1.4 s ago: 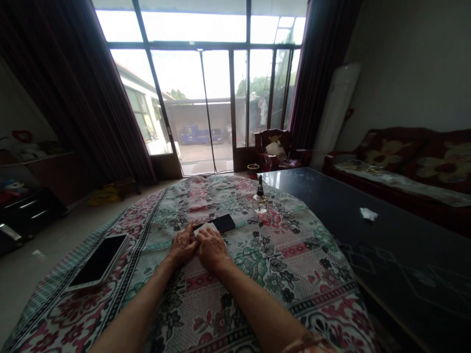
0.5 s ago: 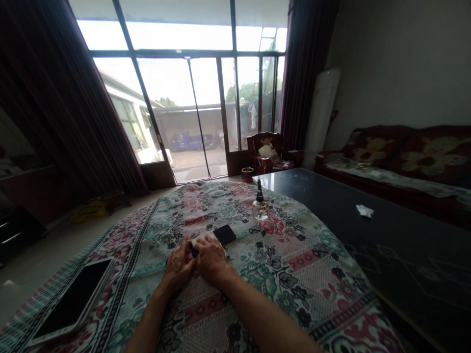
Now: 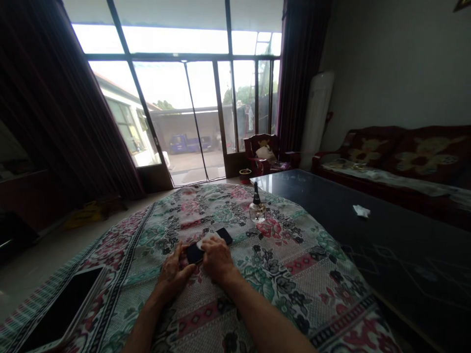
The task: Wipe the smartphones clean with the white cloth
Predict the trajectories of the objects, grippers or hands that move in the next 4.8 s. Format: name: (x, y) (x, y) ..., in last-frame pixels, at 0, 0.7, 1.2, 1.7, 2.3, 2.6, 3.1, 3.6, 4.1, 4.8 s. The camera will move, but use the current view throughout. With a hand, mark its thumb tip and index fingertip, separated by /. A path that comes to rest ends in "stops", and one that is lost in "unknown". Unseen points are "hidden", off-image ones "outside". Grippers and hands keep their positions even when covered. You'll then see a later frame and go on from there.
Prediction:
white cloth: (206, 241) (194, 250) (210, 238) (211, 239) (212, 243) (200, 240) (205, 251) (191, 247) (190, 253) (186, 258)
black smartphone: (209, 245) (208, 245) (197, 253) (196, 253) (198, 251) (198, 251) (200, 250) (199, 251) (201, 248) (202, 248)
left hand: (191, 263)/(184, 240) (192, 265)/(184, 241) (180, 270)/(177, 244) (179, 268)/(178, 246) (180, 268)/(177, 245) (181, 267)/(177, 244) (182, 268)/(178, 244) (183, 268)/(179, 244) stops
right hand: (205, 252)/(198, 251) (196, 266)/(188, 263) (216, 246)/(207, 242) (220, 248)/(209, 245) (224, 252)/(210, 252) (211, 245)/(201, 248) (217, 263)/(199, 261) (200, 256)/(188, 254) (199, 261)/(187, 263) (196, 269)/(183, 272)

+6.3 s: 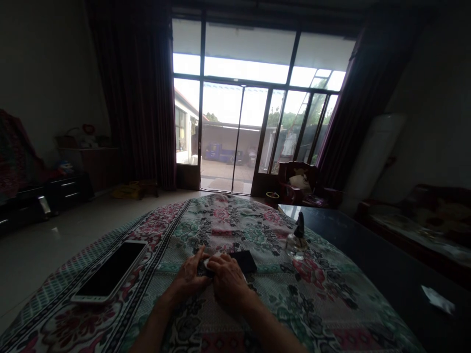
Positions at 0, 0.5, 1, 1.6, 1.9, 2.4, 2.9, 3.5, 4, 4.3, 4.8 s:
white cloth: (209, 264) (210, 262) (215, 267) (238, 256) (221, 259) (239, 254) (227, 254) (229, 255) (240, 251) (226, 256) (235, 254)
right hand: (214, 274)/(204, 271) (214, 270)/(204, 268) (220, 283)/(209, 282) (242, 267)/(235, 255) (216, 275)/(209, 267) (242, 261)/(233, 255) (225, 267)/(220, 256) (232, 262)/(224, 259) (240, 260)/(237, 250) (218, 274)/(214, 259) (237, 264)/(230, 256)

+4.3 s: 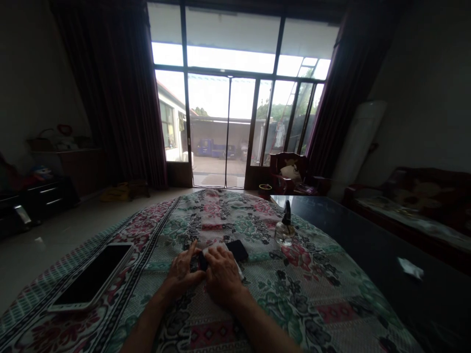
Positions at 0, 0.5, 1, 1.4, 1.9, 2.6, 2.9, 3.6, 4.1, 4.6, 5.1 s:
white cloth: (215, 249) (225, 246) (211, 248) (214, 258) (203, 254) (230, 253) (240, 249) (235, 249) (235, 251) (226, 247) (214, 257)
right hand: (208, 267)/(204, 254) (227, 256)/(220, 249) (208, 267)/(198, 257) (215, 276)/(202, 270) (206, 267)/(194, 263) (238, 262)/(224, 258) (248, 258)/(238, 250) (243, 245)/(234, 242) (241, 255)/(232, 254) (231, 251)/(224, 254) (216, 267)/(211, 263)

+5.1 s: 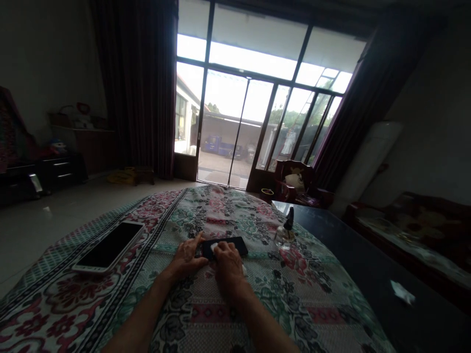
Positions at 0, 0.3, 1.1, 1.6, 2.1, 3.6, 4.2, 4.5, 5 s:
white cloth: (216, 248) (235, 241) (240, 244) (207, 250) (231, 241) (200, 248) (214, 240) (213, 249) (230, 237)
right hand: (218, 258)/(213, 254) (239, 246)/(232, 248) (243, 250)/(236, 250) (209, 260)/(204, 255) (234, 248)/(227, 247) (203, 255)/(197, 257) (215, 247)/(209, 245) (203, 256)/(197, 253) (237, 242)/(228, 238)

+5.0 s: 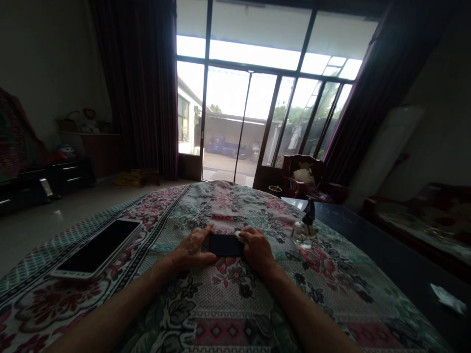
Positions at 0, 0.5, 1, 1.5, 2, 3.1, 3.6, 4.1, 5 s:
white cloth: (239, 235) (235, 235) (213, 239) (240, 231) (225, 240) (231, 235) (221, 232) (238, 226) (242, 224)
black smartphone: (230, 245) (227, 243) (233, 238) (228, 239) (232, 236) (230, 235) stops
left hand: (211, 256)/(216, 227) (210, 253)/(216, 223) (210, 250)/(212, 221) (211, 248)/(214, 222) (209, 246)/(211, 223) (210, 244)/(210, 222) stops
right hand: (248, 240)/(237, 236) (236, 243)/(229, 236) (219, 249)/(208, 244) (245, 236)/(237, 231) (209, 247)/(206, 243) (217, 237)/(215, 232) (221, 237)/(219, 241) (236, 228)/(235, 231) (240, 227)/(237, 233)

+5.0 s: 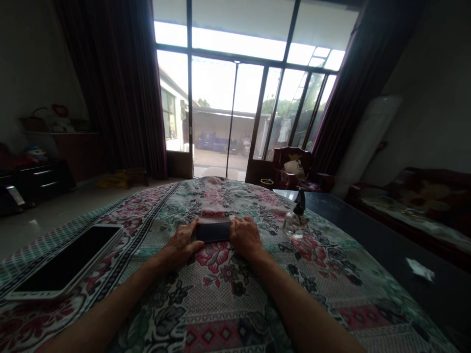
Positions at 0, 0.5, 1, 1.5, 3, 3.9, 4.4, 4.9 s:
white cloth: (233, 220) (212, 227) (224, 224) (223, 224) (235, 222) (219, 225) (218, 231) (216, 238)
left hand: (200, 241)/(202, 217) (200, 242)/(201, 218) (202, 242)/(201, 217) (206, 247)/(198, 215) (194, 247)/(201, 219) stops
right hand: (231, 223)/(229, 228) (203, 238)/(201, 229) (222, 230)/(219, 232) (220, 233)/(218, 227) (239, 228)/(231, 224) (221, 235)/(213, 231) (207, 242)/(195, 238) (206, 247)/(195, 249)

